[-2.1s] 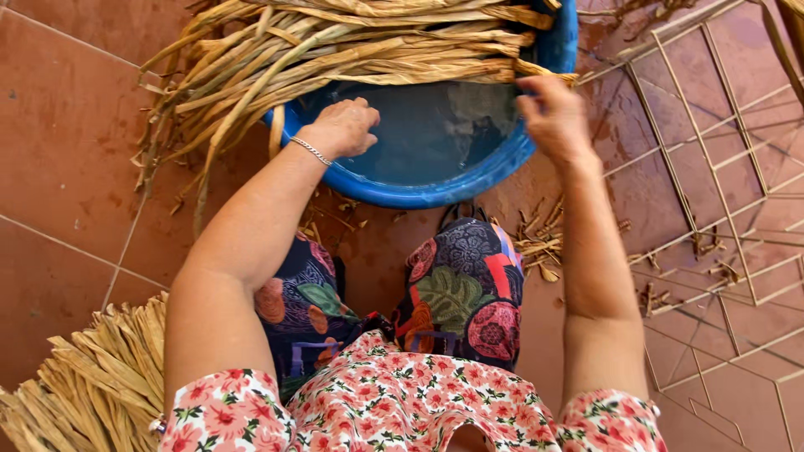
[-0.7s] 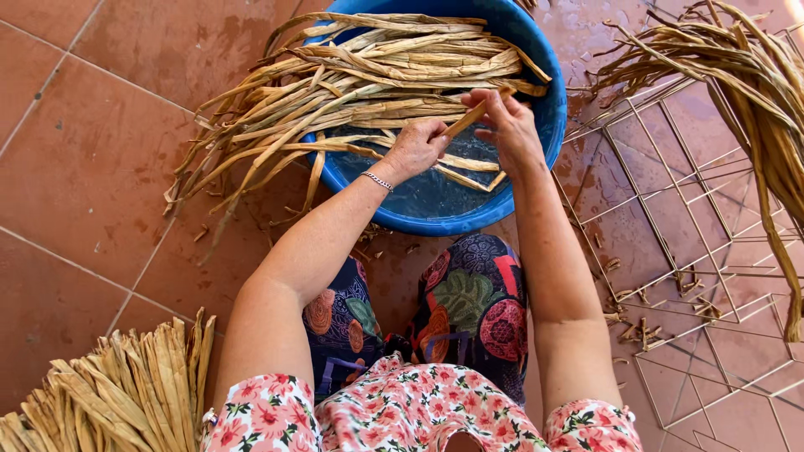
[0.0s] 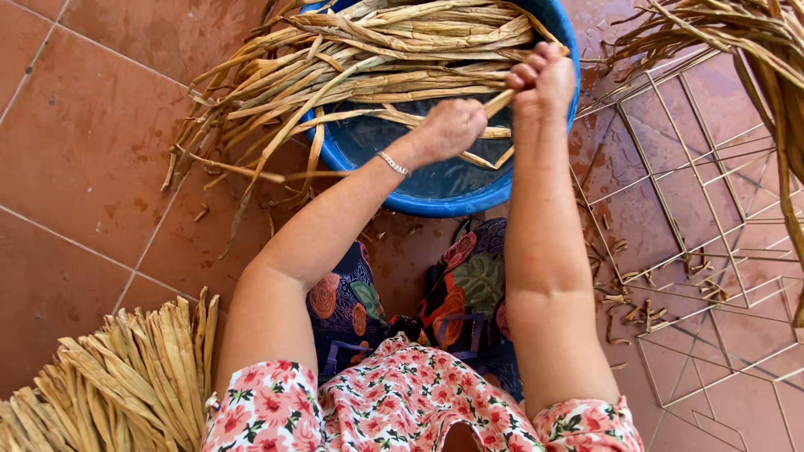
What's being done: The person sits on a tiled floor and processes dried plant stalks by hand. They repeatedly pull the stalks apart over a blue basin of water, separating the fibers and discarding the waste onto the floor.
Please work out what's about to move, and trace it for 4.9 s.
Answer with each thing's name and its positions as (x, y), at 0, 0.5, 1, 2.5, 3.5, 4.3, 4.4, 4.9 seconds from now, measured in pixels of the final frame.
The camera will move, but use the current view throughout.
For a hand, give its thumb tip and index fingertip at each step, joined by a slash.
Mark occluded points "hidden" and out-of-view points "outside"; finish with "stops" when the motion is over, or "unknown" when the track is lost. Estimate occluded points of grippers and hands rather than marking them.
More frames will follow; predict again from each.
small bunch of dried stalks: (495, 105) (491, 154) (466, 144) (440, 143) (499, 140) (502, 172) (509, 167) (510, 167)
left hand: (486, 107)/(480, 123) (403, 168)/(394, 173) (377, 144)/(382, 135) (460, 70)/(452, 77) (431, 156)/(425, 154) (446, 138)/(443, 133) (492, 143)/(478, 132) (453, 105)/(467, 95)
right hand: (557, 29)/(544, 44) (711, 123)/(705, 121) (551, 81)/(545, 82) (463, 40)/(448, 51) (674, 79)/(664, 76) (613, 76)/(596, 95) (591, 79)/(577, 91) (530, 84)/(532, 89)

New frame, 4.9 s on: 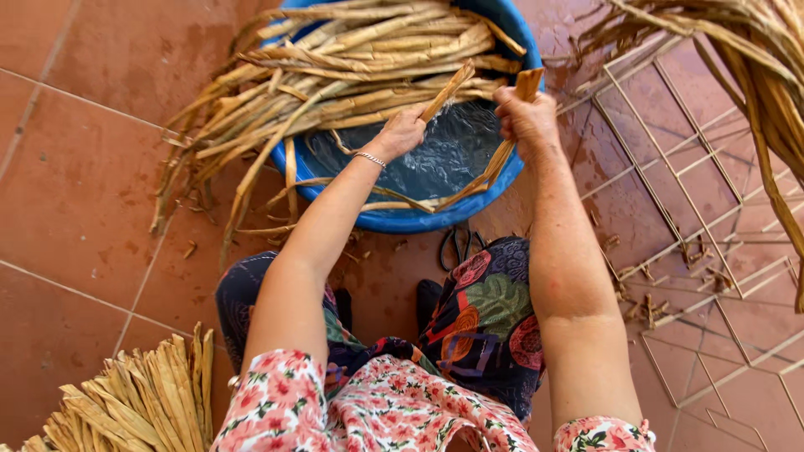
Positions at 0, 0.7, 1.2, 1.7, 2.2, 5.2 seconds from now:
small bunch of dried stalks: (490, 173) (430, 137) (423, 134) (482, 103) (514, 126) (546, 100)
left hand: (427, 118)/(441, 107) (419, 73)/(425, 80) (440, 78)/(439, 94) (469, 119)/(464, 123) (480, 157)/(474, 159) (387, 154)/(385, 49)
right hand: (499, 90)/(503, 95) (433, 50)/(414, 51) (452, 37)/(443, 41) (533, 29)/(523, 42) (631, 53)/(615, 68) (749, 177)/(738, 185)

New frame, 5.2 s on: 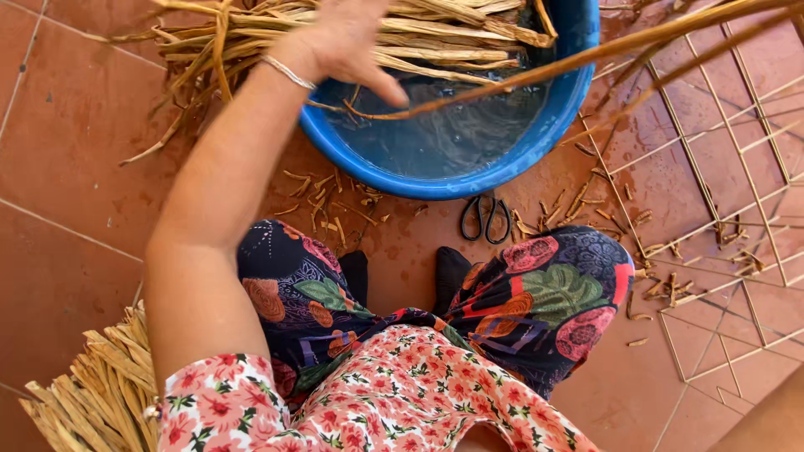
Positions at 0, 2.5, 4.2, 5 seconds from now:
small bunch of dried stalks: (590, 56) (597, 176) outside hidden
left hand: (414, 111)/outside (342, 89)/(343, 86) (374, 131)/(373, 116) (395, 150)/(396, 142)
right hand: outside/(796, 163) outside outside (482, 145)/(476, 132)

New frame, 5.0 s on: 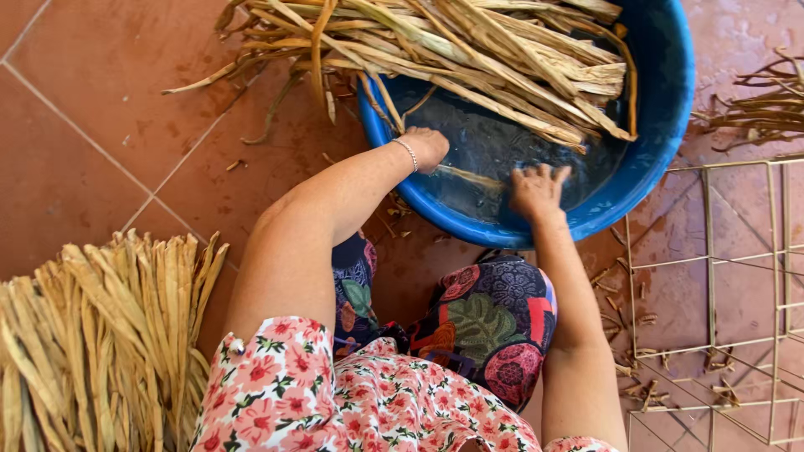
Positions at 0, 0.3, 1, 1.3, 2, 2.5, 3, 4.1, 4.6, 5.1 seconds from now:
small bunch of dried stalks: (471, 177) (487, 150) (544, 91) (552, 77) (464, 136) (593, 177) (534, 177) (470, 182) (484, 156) (505, 135)
left hand: (432, 165)/(435, 158) (446, 142)/(462, 121) (559, 86)/(558, 94) (559, 78)/(569, 75) (579, 116)/(573, 117) (549, 190)/(542, 185) (453, 171)/(449, 168) (470, 158)/(486, 138) (505, 131)/(505, 125) (539, 86)/(541, 79)
right hand: (515, 189)/(514, 175) (525, 176)/(533, 165) (565, 54)/(554, 60) (573, 62)/(554, 64) (620, 64)/(611, 72) (715, 139)/(708, 155) (772, 188)/(767, 189) (519, 159)/(523, 157) (552, 93)/(541, 104) (550, 65)/(534, 65)

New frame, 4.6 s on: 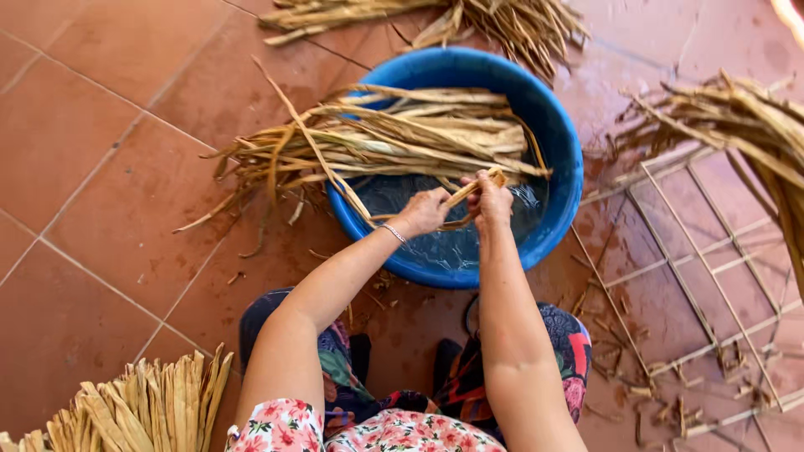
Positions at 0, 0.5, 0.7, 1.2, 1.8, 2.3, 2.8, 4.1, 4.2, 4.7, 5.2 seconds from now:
small bunch of dried stalks: (446, 223) (454, 201) (469, 153) (506, 191) (502, 220) (477, 221) (432, 233) (469, 225) (474, 228) (462, 209) (476, 197)
left hand: (456, 199)/(455, 195) (465, 159)/(467, 155) (463, 171)/(456, 169) (491, 209)/(484, 204) (445, 247)/(437, 252) (380, 225)/(377, 224) (449, 194)/(442, 187) (457, 154)/(464, 162) (453, 152)/(462, 161) (456, 153)/(463, 164) (479, 169)/(476, 186)
right hand: (482, 163)/(478, 173) (470, 144)/(459, 147) (465, 143)/(457, 147) (565, 140)/(554, 145) (635, 183)/(635, 184) (690, 203)/(667, 194) (500, 190)/(501, 184) (484, 138)/(486, 151) (509, 132)/(513, 145) (477, 134)/(466, 136) (516, 125)/(503, 133)

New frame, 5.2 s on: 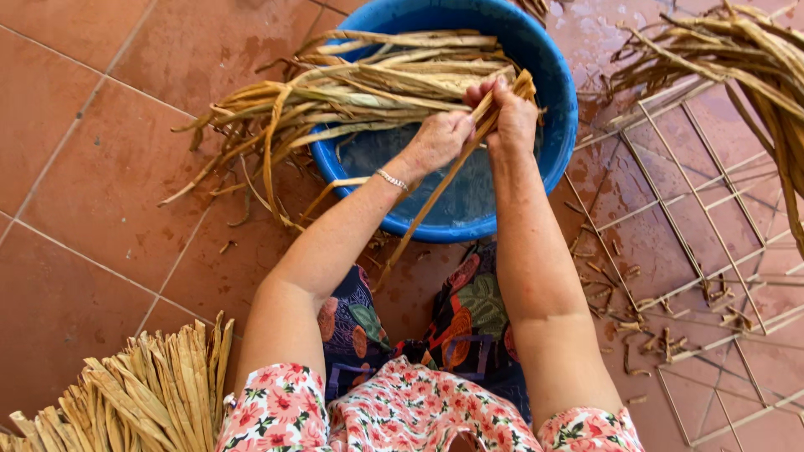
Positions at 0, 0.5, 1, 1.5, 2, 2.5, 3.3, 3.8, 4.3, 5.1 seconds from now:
small bunch of dried stalks: (467, 148) (489, 161) (485, 174) (470, 164) (413, 198) (411, 182) (436, 204) (460, 137) (457, 146) (481, 120)
long dried tan stalk: hidden hidden hidden hidden (427, 124) (437, 126) (424, 193) (453, 97) (456, 99) (479, 104)
left hand: (469, 118)/(466, 136) (459, 183)/(447, 190) (390, 198)/(383, 204) (403, 207)/(405, 157) (420, 170)/(414, 154) (419, 116)/(425, 99) (415, 200)/(410, 190) (467, 93)/(466, 88) (459, 105)/(460, 101) (481, 110)/(480, 122)
right hand: (506, 66)/(493, 76) (614, 97)/(598, 94) (699, 144)/(694, 139) (601, 92)/(599, 88) (444, 176)/(439, 171) (481, 149)/(484, 152) (468, 159)/(474, 160) (475, 84)/(476, 78) (463, 90)/(465, 93) (500, 72)/(491, 81)

